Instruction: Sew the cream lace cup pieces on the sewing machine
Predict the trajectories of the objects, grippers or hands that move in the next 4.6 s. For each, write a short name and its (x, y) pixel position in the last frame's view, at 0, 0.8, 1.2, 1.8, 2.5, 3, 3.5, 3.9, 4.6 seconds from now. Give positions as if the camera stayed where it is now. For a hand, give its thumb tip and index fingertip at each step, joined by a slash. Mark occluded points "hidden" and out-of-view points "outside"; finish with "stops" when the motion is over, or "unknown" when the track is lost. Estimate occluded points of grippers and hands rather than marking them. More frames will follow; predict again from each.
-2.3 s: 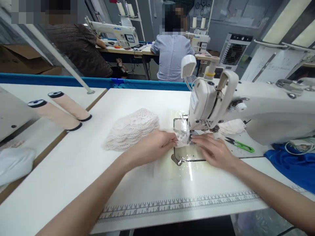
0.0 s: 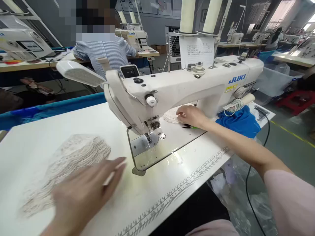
cream lace cup piece: hidden (176, 116) (174, 119) (161, 162) (150, 180) (147, 184) (149, 179) stops
green thread snips: (190, 127) (190, 127) (190, 127) (190, 127) (200, 124) stops
right hand: (183, 117)/(179, 118) (179, 114)/(181, 115) (180, 117)/(174, 117) (172, 161)/(168, 157) (199, 130)/(194, 129) (149, 164)/(156, 160) (154, 158)/(151, 155) stops

